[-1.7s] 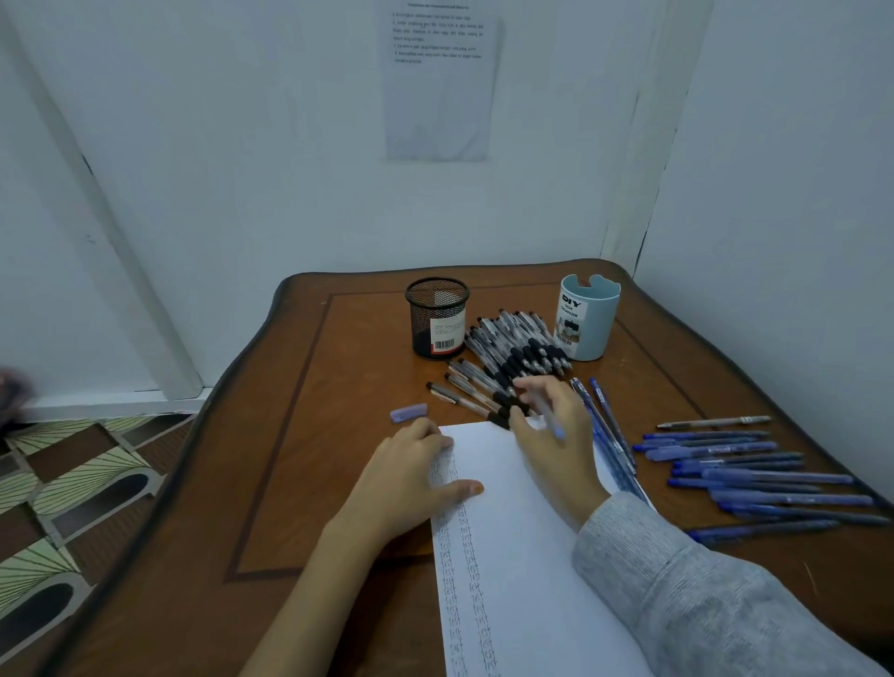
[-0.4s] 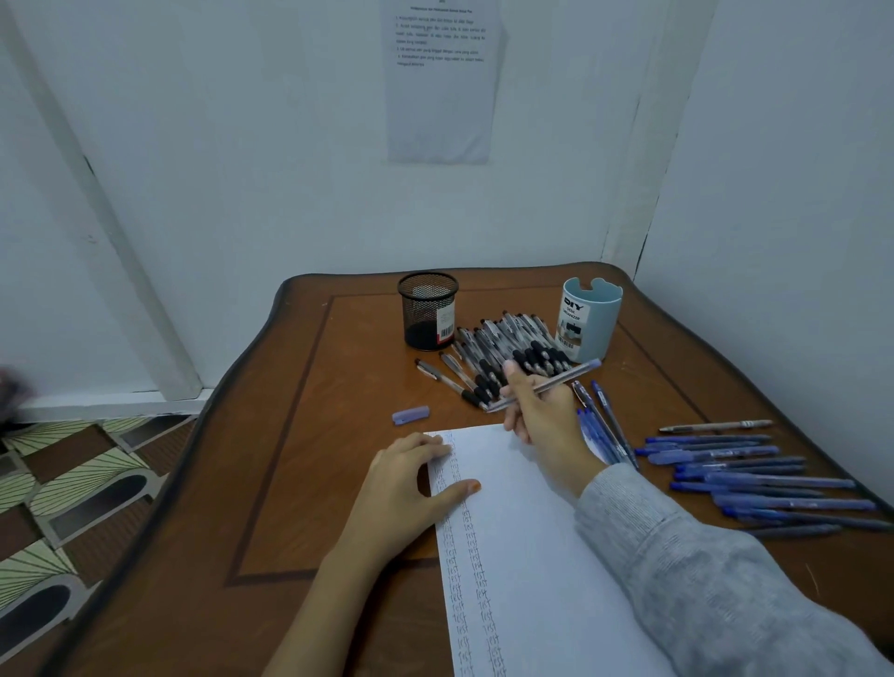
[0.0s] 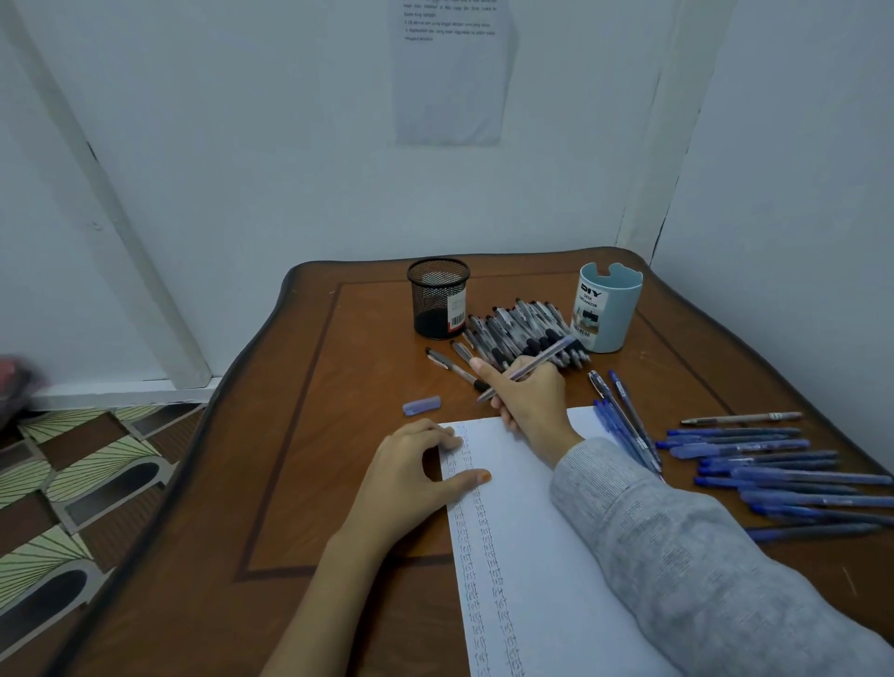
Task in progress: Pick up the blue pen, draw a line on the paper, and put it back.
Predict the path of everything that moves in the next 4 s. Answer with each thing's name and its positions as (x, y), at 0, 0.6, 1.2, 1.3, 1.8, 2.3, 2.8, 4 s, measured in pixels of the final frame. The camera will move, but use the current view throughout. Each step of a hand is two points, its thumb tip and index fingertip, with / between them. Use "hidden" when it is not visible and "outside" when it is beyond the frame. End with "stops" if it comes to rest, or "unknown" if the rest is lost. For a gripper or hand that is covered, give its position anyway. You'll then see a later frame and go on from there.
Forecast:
lavender ballpoint pen: (531, 367) (526, 372) (522, 373) (521, 374) (525, 376) (526, 374) (539, 366) (554, 395)
lavender pen cap: (422, 405) (422, 405) (422, 405) (422, 405) (422, 405) (422, 405) (422, 405) (469, 419)
left hand: (491, 471)/(466, 437) (486, 468)/(466, 437) (485, 464)/(470, 438) (485, 464)/(470, 438) (489, 466)/(470, 438) (484, 465)/(470, 437) (487, 475)/(471, 434) (487, 423)/(489, 412)
right hand: (477, 352)/(494, 389) (495, 383)/(501, 397) (487, 385)/(495, 399) (488, 387)/(495, 399) (492, 385)/(502, 400) (492, 385)/(501, 400) (489, 347)/(501, 377) (566, 381)/(548, 388)

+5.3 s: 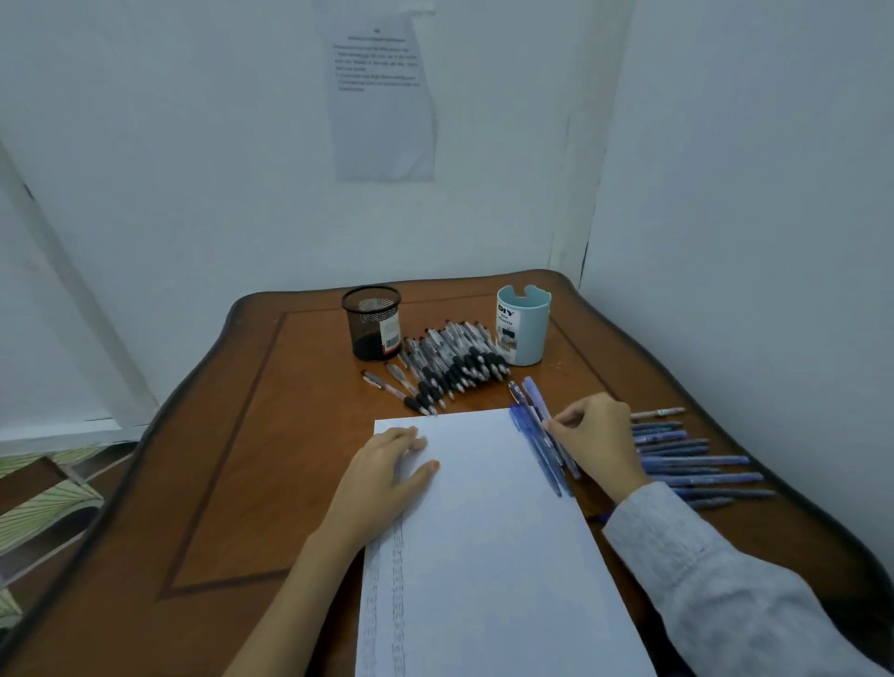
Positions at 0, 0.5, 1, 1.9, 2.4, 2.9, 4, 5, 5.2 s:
white retractable pen: (650, 415) (650, 415) (612, 416) (508, 349) (465, 379) (461, 382) (456, 369) outside outside
white sheet of paper: (478, 537) (482, 534) (477, 523) (482, 528) (464, 522) (462, 521) (464, 527) (467, 534) (467, 534)
left hand: (434, 456)/(427, 430) (433, 457)/(425, 429) (435, 456)/(427, 428) (384, 438)/(393, 423) (393, 442)/(394, 424) (394, 443)/(393, 423) (389, 438)/(392, 423) outside outside
right hand: (544, 417)/(550, 427) (551, 399)/(556, 407) (618, 412)/(608, 406) (484, 336)/(487, 339) (403, 371)/(422, 395) (426, 393)/(431, 410) (421, 358)/(424, 380) outside outside

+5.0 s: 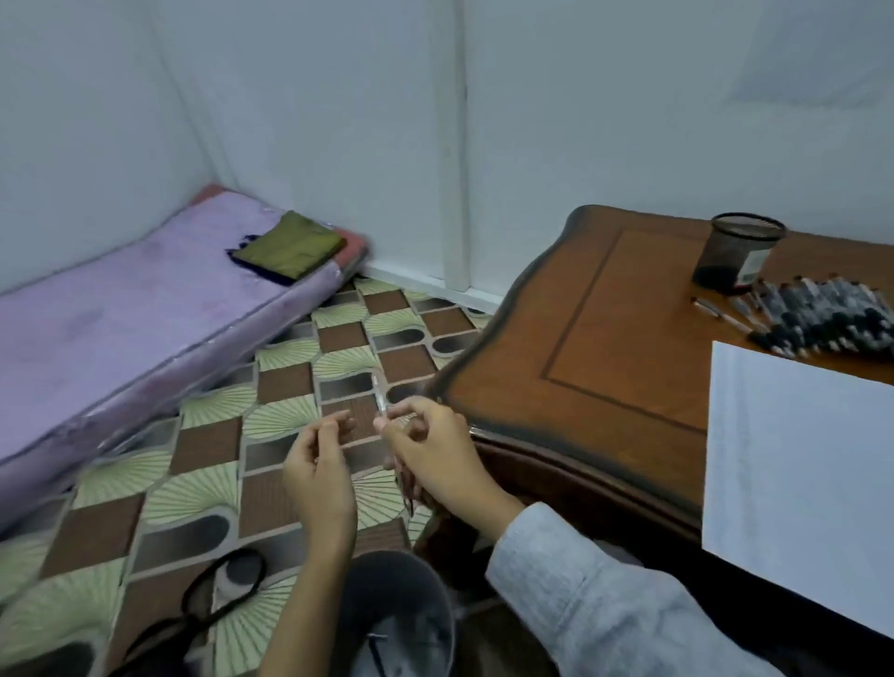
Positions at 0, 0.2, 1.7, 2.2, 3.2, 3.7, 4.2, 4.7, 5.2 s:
white retractable pen: (394, 447) (358, 553) hidden hidden hidden hidden hidden hidden hidden
blue retractable pen: outside outside outside outside outside outside outside (854, 325) (828, 329)
white sheet of paper: (817, 461) (817, 461) (817, 461) (817, 461) (821, 487) (821, 487) (813, 490) (794, 474) (795, 466)
left hand: (334, 419)/(356, 409) (285, 498)/(309, 484) (642, 323)/(674, 337) (872, 386)/(870, 390) (874, 413)/(872, 400) (858, 413)/(868, 402) (753, 350)/(759, 347) (746, 365)/(746, 350) (747, 364)/(739, 350)
right hand: (383, 414)/(388, 416) (339, 523)/(345, 525) (707, 330)/(699, 342) outside outside outside outside (786, 304)/(794, 335) (778, 333)/(786, 350)

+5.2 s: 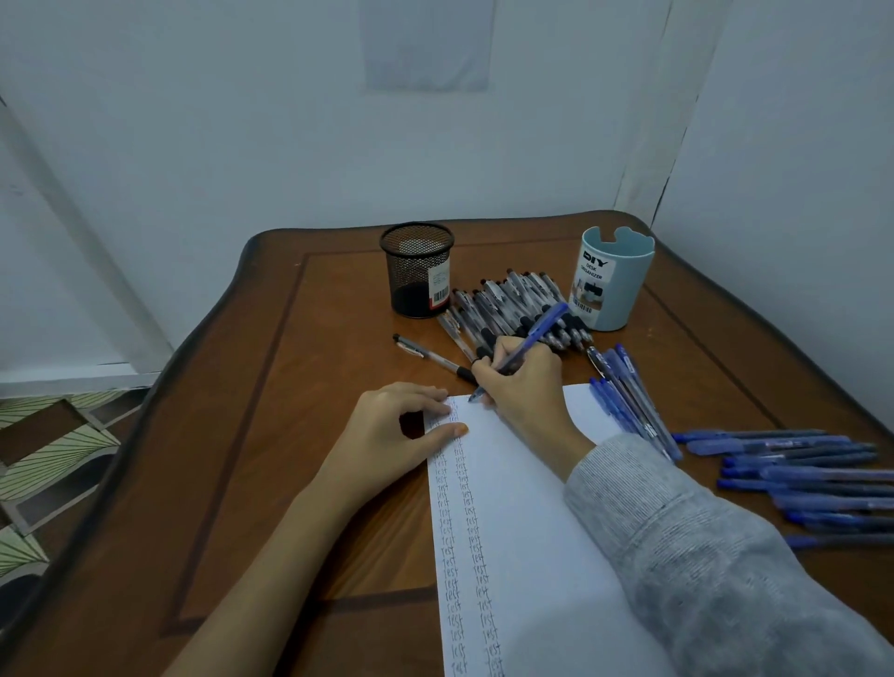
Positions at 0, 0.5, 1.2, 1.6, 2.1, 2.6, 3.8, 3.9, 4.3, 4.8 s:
blue retractable pen: (521, 350) (520, 351) (523, 351) (524, 350) (537, 335) (516, 321) (654, 402) stops
blue retractable pen: (747, 434) (747, 434) (747, 434) (747, 434) (747, 434) (747, 434) (747, 434) (747, 434) (705, 420) (706, 370)
white sheet of paper: (546, 530) (547, 531) (548, 530) (549, 531) (548, 531) (544, 527) (584, 541) stops
left hand: (463, 427)/(454, 403) (463, 427)/(453, 406) (463, 427)/(453, 405) (464, 427)/(454, 404) (463, 429)/(453, 408) (479, 451)/(452, 421) (501, 464)/(468, 406) stops
right hand: (483, 362)/(496, 381) (481, 364)/(494, 381) (481, 365)/(496, 375) (484, 365)/(498, 378) (491, 337)/(502, 364) (515, 315)/(482, 340) (616, 384)/(647, 408) (622, 382)/(640, 400) (727, 410)/(713, 398) (713, 371)/(705, 376)

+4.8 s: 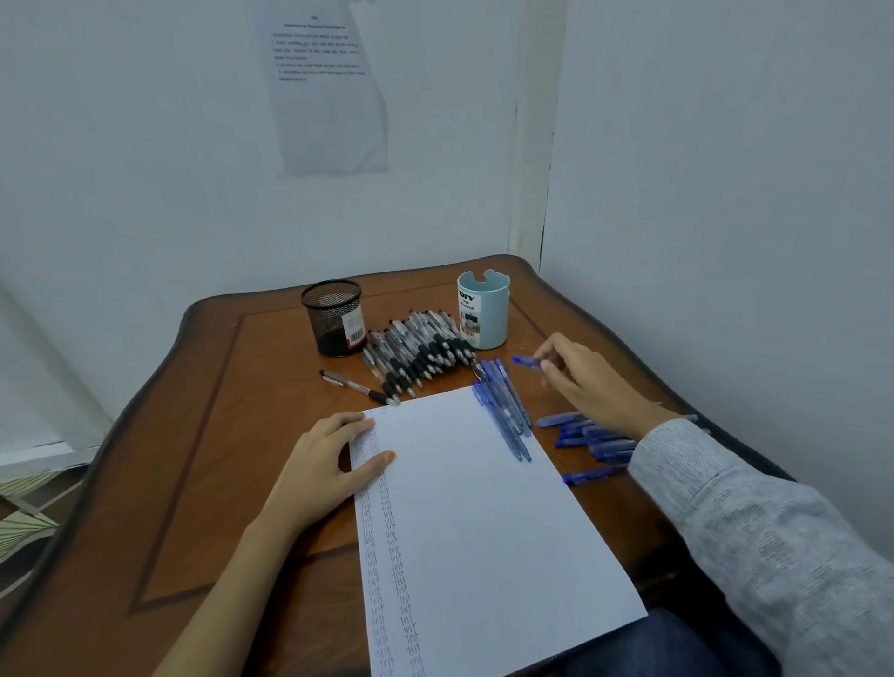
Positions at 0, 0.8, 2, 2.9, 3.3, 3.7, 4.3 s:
blue retractable pen: (562, 370) (456, 364) (424, 367) (428, 365) (425, 367) (424, 367) (410, 354)
white sheet of paper: (469, 505) (464, 510) (444, 502) (446, 501) (447, 502) (447, 502) (453, 510)
left hand: (391, 452)/(377, 415) (372, 439)/(375, 416) stops
right hand: (540, 366)/(535, 370) (408, 332)/(414, 358) (389, 383)/(400, 393) (397, 388)/(404, 394) (397, 386)/(402, 394) (397, 385)/(402, 394) (409, 351)/(392, 347)

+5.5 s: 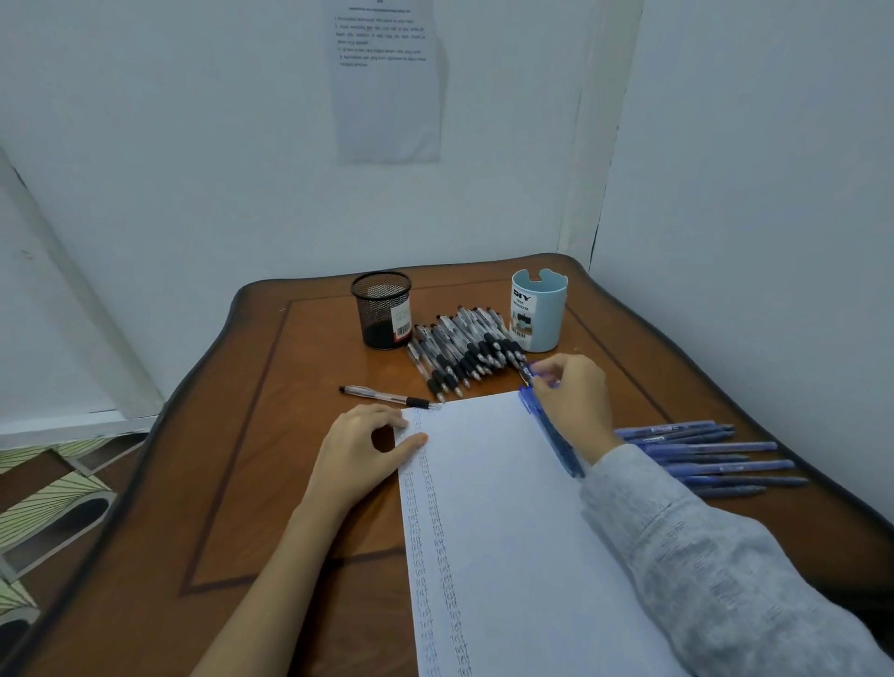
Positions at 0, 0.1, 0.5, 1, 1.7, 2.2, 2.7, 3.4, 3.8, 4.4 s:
clear pen with black grip: (390, 398) (390, 398) (397, 382) (409, 363) (414, 369) stops
light blue ballpoint pen: (659, 430) (659, 430) (659, 430) (659, 430) (659, 430) (650, 431) (591, 405) (545, 447) (574, 442) (495, 353)
light blue pen cap: (627, 434) (627, 434) (627, 434) (627, 434) (613, 433) (603, 431) (546, 394) (490, 433) stops
white sheet of paper: (513, 525) (510, 527) (495, 511) (490, 512) (513, 526) (503, 518) (511, 523) stops
left hand: (424, 437)/(411, 422) (425, 438)/(412, 423) (423, 438)/(408, 423) (424, 437)/(407, 421) (417, 425)/(404, 438) (447, 445)/(445, 432) (421, 428)/(434, 419) (409, 441)/(413, 420) (408, 438)/(412, 417) (422, 435)/(419, 414)
right hand: (540, 375)/(536, 370) (493, 376)/(487, 374) (419, 392)/(430, 401) (422, 381)/(430, 384) (517, 405)/(518, 404) (622, 425)/(611, 412) (570, 397)/(562, 390) (492, 424)/(504, 421) (529, 430)/(524, 406) (457, 358)/(456, 365)

